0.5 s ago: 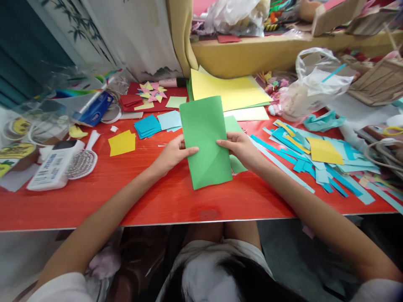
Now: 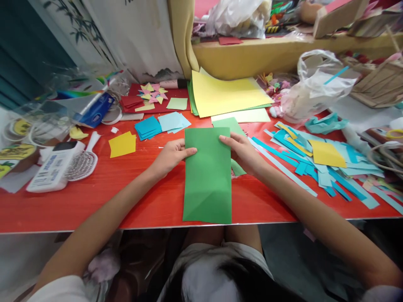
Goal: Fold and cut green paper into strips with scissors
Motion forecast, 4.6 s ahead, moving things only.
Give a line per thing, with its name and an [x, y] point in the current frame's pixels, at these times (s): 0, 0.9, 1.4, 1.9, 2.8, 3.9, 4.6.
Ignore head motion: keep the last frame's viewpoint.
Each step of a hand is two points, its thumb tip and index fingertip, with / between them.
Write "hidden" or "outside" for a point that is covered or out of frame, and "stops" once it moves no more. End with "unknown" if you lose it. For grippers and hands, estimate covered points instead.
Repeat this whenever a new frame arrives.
dark green rectangular paper: [208, 174] [213, 142] [210, 133] [207, 146] [209, 135] stops
left hand: [199, 149]/[201, 145] [187, 141]/[185, 141] [175, 129]/[172, 129] [176, 129]/[172, 135] [172, 125]/[166, 134] stops
right hand: [220, 137]/[213, 136] [236, 127]/[232, 127] [243, 119]/[237, 119] [243, 118]/[240, 120] [244, 117]/[242, 128] [244, 118]/[241, 126] [247, 114]/[249, 130]

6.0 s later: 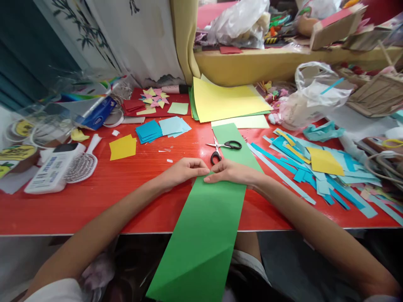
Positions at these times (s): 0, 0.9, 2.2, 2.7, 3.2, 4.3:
dark green rectangular paper: [201, 228] [205, 187] [199, 187] [197, 186] [198, 195] [181, 167]
left hand: [212, 171]/[207, 177] [188, 143]/[183, 150] [186, 143]/[183, 148] [187, 141]/[183, 147] [193, 150]/[188, 152] [172, 120]/[172, 124]
right hand: [204, 180]/[213, 184] [221, 143]/[221, 149] [212, 148]/[216, 153] [213, 145]/[220, 153] [208, 152]/[214, 158] [199, 166]/[206, 172]

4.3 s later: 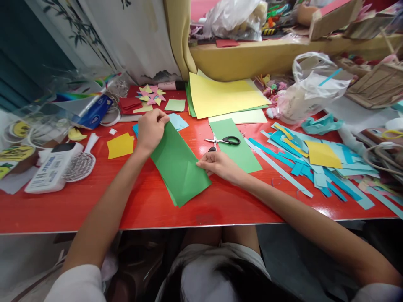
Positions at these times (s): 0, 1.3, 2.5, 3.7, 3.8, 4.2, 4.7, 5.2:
dark green rectangular paper: [178, 164] [203, 154] [214, 179] [219, 192] [219, 199] [219, 198] [211, 190] [215, 191]
left hand: [168, 117]/[168, 121] [179, 124]/[177, 122] [195, 140]/[194, 144] [200, 142]/[200, 142] [201, 145]/[201, 145] [202, 153]/[201, 150] [198, 142]/[197, 137] [202, 149]/[198, 156]
right hand: [195, 163]/[203, 168] [219, 142]/[217, 121] [214, 141]/[205, 149] [211, 153]/[206, 151] [210, 155]/[206, 154] [208, 159]/[205, 154] [207, 156]/[205, 158] [209, 150]/[200, 147]

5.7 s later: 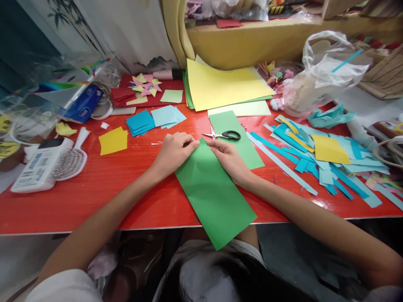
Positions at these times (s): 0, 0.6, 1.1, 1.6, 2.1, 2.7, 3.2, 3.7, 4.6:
dark green rectangular paper: [213, 192] [215, 195] [217, 164] [220, 153] [209, 133] stops
left hand: [199, 142]/[193, 150] [201, 146]/[196, 149] [192, 132]/[186, 136] [190, 134]/[182, 137] [176, 126]/[167, 132] stops
right hand: [206, 147]/[199, 145] [202, 151]/[201, 151] [215, 148]/[224, 152] [224, 142]/[232, 144] [237, 119]/[236, 119] [240, 114]/[238, 120] stops

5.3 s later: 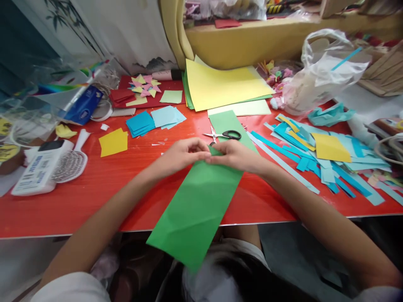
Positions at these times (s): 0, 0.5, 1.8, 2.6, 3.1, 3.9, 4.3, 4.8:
dark green rectangular paper: [198, 201] [201, 180] [209, 179] [206, 184] [185, 158] [195, 144] [199, 173] [214, 176]
left hand: [209, 155]/[207, 155] [193, 137]/[191, 131] [189, 137]/[189, 127] [190, 131]/[189, 136] [160, 114]/[160, 118] [167, 127]/[169, 132] [201, 141]/[203, 124] [191, 131]/[193, 126]
right hand: [206, 160]/[215, 162] [215, 139]/[224, 146] [219, 132]/[222, 141] [202, 149]/[206, 156] [203, 149]/[207, 155] [219, 136]/[217, 135] [216, 146]/[214, 145] [219, 135]/[225, 139]

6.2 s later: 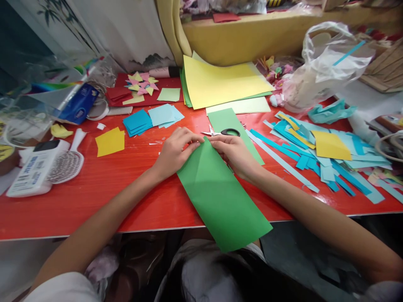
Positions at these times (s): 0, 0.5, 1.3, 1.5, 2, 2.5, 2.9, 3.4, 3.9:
dark green rectangular paper: [220, 196] [221, 197] [229, 181] [230, 180] [233, 176] [235, 176] [225, 177] [225, 175] [230, 170]
left hand: [199, 143]/[205, 143] [199, 145]/[206, 143] [198, 143]/[195, 140] [198, 144]/[191, 142] [192, 134]/[190, 138] [194, 143]/[195, 144] [194, 139]/[188, 142] [195, 136]/[182, 130] [197, 138]/[192, 127]
right hand: [209, 144]/[203, 143] [208, 144]/[202, 142] [218, 132]/[215, 136] [219, 130]/[217, 133] [224, 126]/[223, 128] [223, 125]/[222, 128] [222, 126]/[221, 129] [223, 125]/[223, 128] [230, 122]/[227, 126]

